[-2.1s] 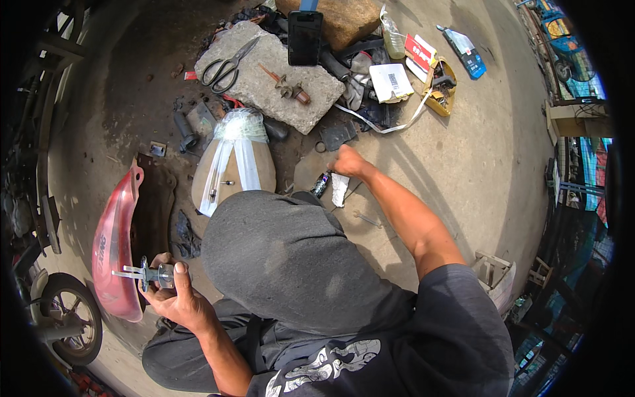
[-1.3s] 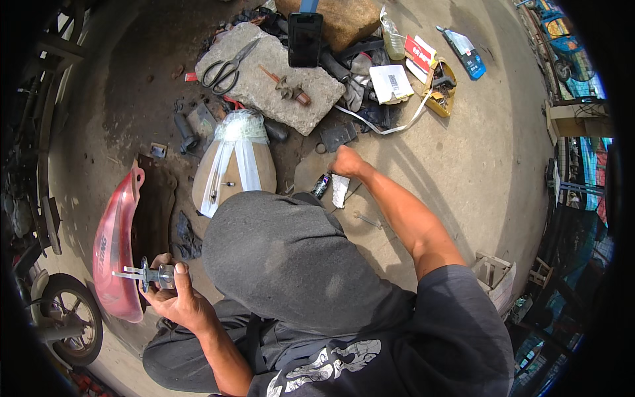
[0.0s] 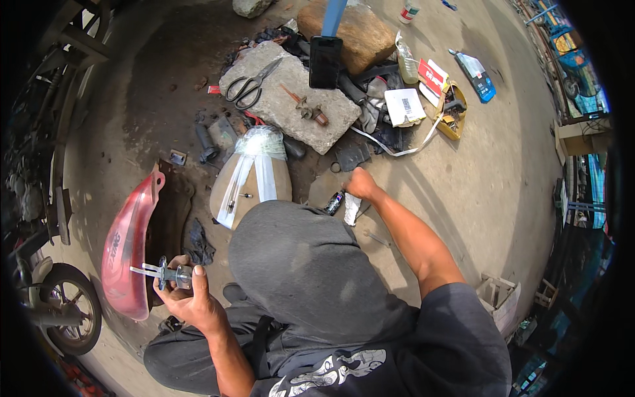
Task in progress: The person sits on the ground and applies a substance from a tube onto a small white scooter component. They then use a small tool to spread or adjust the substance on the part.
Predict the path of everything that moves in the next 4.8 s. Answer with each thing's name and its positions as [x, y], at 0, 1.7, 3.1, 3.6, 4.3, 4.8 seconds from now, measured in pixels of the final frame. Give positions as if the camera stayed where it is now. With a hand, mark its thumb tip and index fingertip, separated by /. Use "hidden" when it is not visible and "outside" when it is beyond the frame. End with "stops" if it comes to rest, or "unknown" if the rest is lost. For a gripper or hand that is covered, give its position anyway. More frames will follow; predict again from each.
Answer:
right hand: [345, 184]/[353, 183] [357, 177]/[364, 186] [360, 173]/[360, 173] [345, 184]/[351, 186] [343, 185]/[350, 188] [356, 179]/[363, 182]

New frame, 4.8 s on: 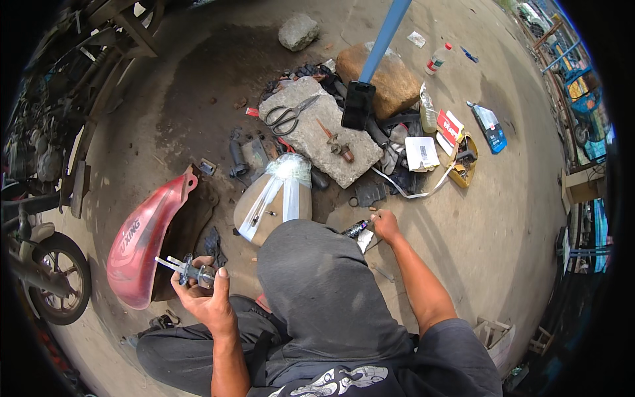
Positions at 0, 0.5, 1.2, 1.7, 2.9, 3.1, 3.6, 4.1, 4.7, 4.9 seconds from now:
silver fuel valve with two white tubes: [196, 274] [199, 274] [187, 284] [189, 281] [188, 290] [180, 296] [160, 308] [129, 308] [98, 310] [87, 291]
small dark sealant tube: [356, 228] [384, 222] hidden hidden hidden hidden hidden hidden hidden hidden
left hand: [222, 269]/[191, 261] [224, 270]/[191, 263] [213, 278]/[182, 271] [211, 277]/[186, 273] [209, 288]/[185, 280] [201, 293]/[177, 284] [180, 307]/[157, 292] [154, 313]/[131, 288] [123, 320]/[96, 284] [113, 304]/[89, 270]
right hand: [372, 216]/[377, 219] [401, 211]/[403, 217] [411, 213]/[413, 218] [398, 205]/[401, 211] [403, 215]/[405, 220] [396, 221]/[398, 226] [390, 231]/[391, 235] [388, 243]/[388, 244] [390, 236]/[388, 239] [389, 236]/[387, 236]

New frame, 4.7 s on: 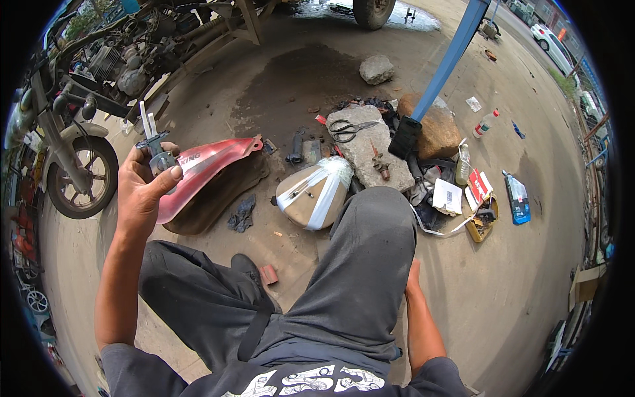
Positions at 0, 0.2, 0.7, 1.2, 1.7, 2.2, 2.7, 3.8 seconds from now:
silver fuel valve with two white tubes: [160, 157] [157, 144] [224, 185] [237, 208] [242, 214] [241, 211] [240, 207] [237, 201]
left hand: [179, 169]/[169, 144] [175, 160]/[167, 136] [231, 203]/[231, 181] [248, 217]/[243, 203] [253, 221]/[247, 210] [252, 216]/[246, 209] [248, 207]/[244, 204] [244, 198]/[243, 197]
right hand: [397, 257]/[395, 260] [396, 255]/[395, 256] [389, 200]/[391, 206] [329, 190]/[331, 188] [322, 205]/[326, 200] [319, 205]/[324, 201] [319, 204]/[324, 199] [320, 197]/[326, 197]

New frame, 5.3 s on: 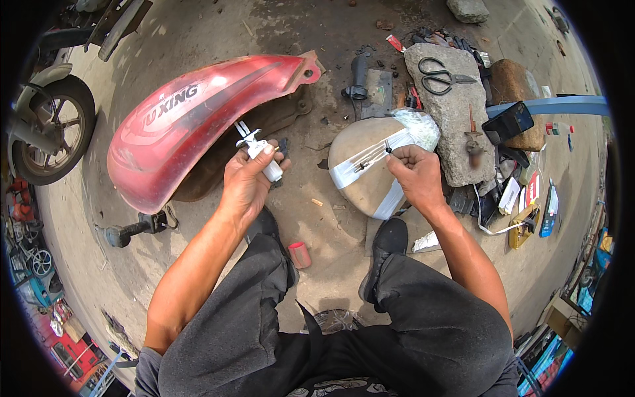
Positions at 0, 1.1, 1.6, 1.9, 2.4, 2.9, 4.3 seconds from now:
silver fuel valve with two white tubes: [260, 152] [258, 149] [259, 149] [258, 148] [256, 141] [253, 137] [252, 134]
small bolt with black washer: [388, 148] [356, 151] [340, 152] [339, 153] [338, 151] [320, 139] [265, 129]
left hand: [268, 147]/[268, 141] [269, 152]/[266, 140] [269, 153]/[266, 138] [268, 152]/[265, 137] [265, 144]/[263, 131] [261, 139]/[260, 129] [258, 138]/[256, 133]
right hand: [390, 158]/[393, 162] [359, 164]/[361, 163] [344, 164]/[346, 166] [342, 165]/[346, 167] [342, 162]/[345, 167] [323, 150]/[324, 155] [270, 119]/[274, 121]

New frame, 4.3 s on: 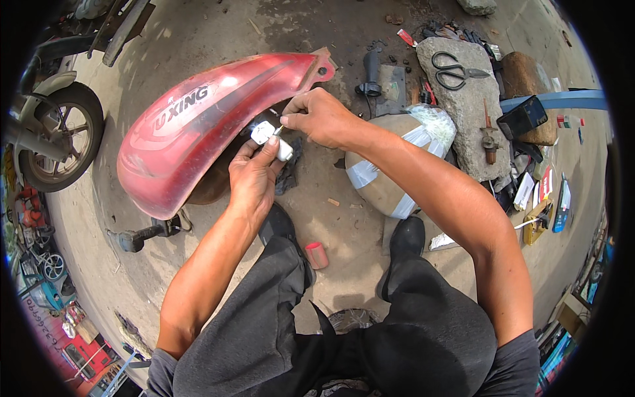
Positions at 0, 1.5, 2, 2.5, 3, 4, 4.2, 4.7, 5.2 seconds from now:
right hand: [285, 118]/[288, 120] [276, 124]/[278, 123] [272, 122]/[275, 126] [269, 118]/[265, 124] stops

